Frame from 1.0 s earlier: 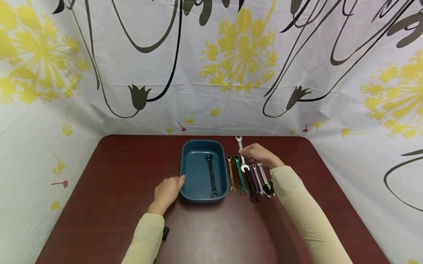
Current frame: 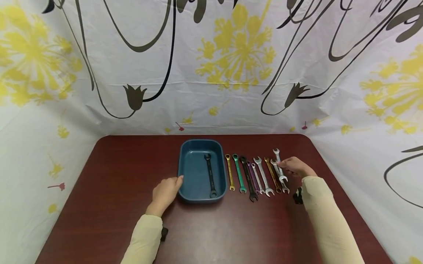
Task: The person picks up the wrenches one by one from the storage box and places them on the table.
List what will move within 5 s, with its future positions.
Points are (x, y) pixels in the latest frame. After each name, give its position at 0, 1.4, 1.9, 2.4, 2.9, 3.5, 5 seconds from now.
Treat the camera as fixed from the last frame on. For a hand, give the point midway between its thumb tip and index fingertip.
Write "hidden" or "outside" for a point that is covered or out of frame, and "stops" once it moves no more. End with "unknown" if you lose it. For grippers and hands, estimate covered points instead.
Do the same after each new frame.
silver double open-ended wrench: (280, 166) (288, 175) stops
right hand: (286, 166) (293, 174) (292, 174) (291, 177) (290, 171) (275, 156) (220, 160)

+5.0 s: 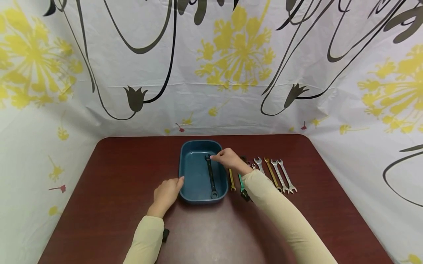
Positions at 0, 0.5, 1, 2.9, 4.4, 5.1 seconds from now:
black combination wrench: (211, 176) (211, 176) (211, 177) (209, 175) (226, 158) (260, 158)
right hand: (221, 160) (213, 168) (214, 172) (212, 175) (230, 154) (265, 155)

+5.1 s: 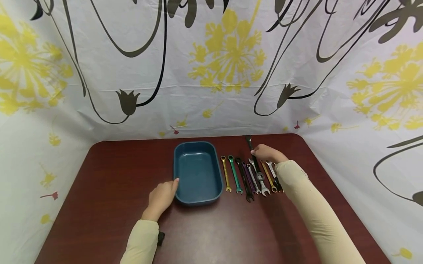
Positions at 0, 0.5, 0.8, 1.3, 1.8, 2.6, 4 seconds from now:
black combination wrench: (254, 158) (274, 163) (281, 166) (288, 171) (287, 173) stops
right hand: (259, 155) (276, 160) (285, 162) (291, 169) stops

